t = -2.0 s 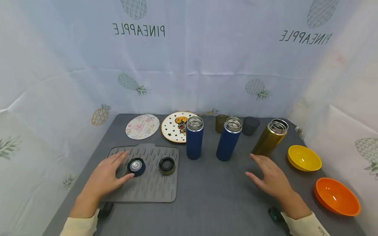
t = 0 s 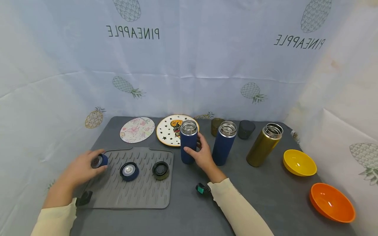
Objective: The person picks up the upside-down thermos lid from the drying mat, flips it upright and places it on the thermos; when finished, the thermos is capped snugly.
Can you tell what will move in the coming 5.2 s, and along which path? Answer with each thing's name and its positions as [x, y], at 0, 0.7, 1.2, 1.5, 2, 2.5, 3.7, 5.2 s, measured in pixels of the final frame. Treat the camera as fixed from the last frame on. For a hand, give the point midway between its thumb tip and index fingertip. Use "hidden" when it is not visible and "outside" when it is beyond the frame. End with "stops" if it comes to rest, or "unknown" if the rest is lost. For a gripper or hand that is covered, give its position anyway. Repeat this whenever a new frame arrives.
navy thermos lid with dark top: [100, 161] [116, 148] [139, 135] [150, 130] [163, 122] [178, 119] [189, 125] [188, 125]
left hand: [104, 161] [121, 147] [143, 136] [154, 130] [164, 125] [179, 120] [191, 124] [189, 122]

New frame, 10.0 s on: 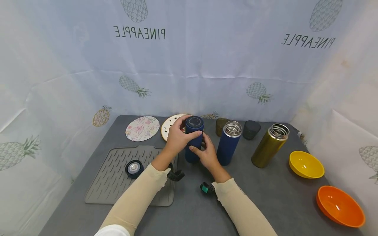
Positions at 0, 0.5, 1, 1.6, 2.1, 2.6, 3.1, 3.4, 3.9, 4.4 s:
navy thermos lid with silver top: [134, 169] [134, 169] [134, 169] [134, 169] [135, 170] [137, 168] [137, 171] [136, 168] [146, 157] [169, 148]
left hand: [196, 123] [193, 124] [190, 126] [164, 144] [141, 161] [141, 169] [139, 173] [138, 171] [152, 160] [171, 149]
right hand: [194, 138] [194, 139] [197, 142] [213, 155] [243, 148] [238, 142] [232, 142] stops

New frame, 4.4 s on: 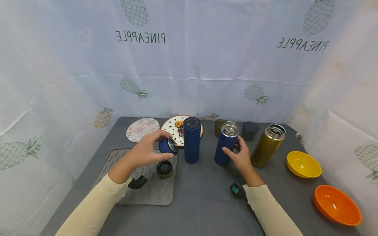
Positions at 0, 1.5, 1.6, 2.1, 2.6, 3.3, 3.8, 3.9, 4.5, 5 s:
navy thermos lid with silver top: [168, 147] [230, 122] stops
left hand: [171, 149] [233, 123] [234, 124] [235, 125] [232, 125] [231, 125] [231, 124] [230, 125] [229, 125] [233, 125]

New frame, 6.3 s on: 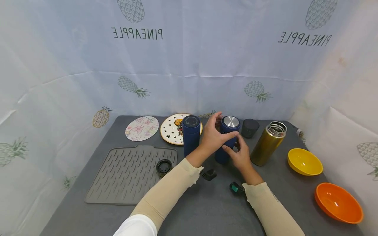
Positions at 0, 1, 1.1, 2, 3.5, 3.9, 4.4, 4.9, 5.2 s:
gold thermos lid: [164, 168] [164, 168] [164, 168] [164, 168] hidden [164, 167] [166, 169] [176, 167] [193, 168]
left hand: [231, 122] [235, 123] [233, 124] [231, 126] [185, 164] [170, 167] [170, 171] [184, 169] [201, 174]
right hand: [229, 139] [229, 140] [229, 139] [229, 140] [275, 140] [298, 142] [276, 148] [270, 147] [270, 147]

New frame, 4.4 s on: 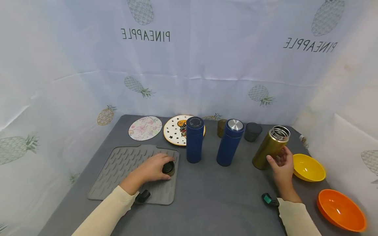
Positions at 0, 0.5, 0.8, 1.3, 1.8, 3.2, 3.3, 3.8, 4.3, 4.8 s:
gold thermos lid: [168, 168] [179, 166] [196, 168] [233, 166] [260, 158] [281, 128] stops
left hand: [172, 171] [187, 169] [203, 174] [242, 173] [267, 162] [288, 126] [287, 127] stops

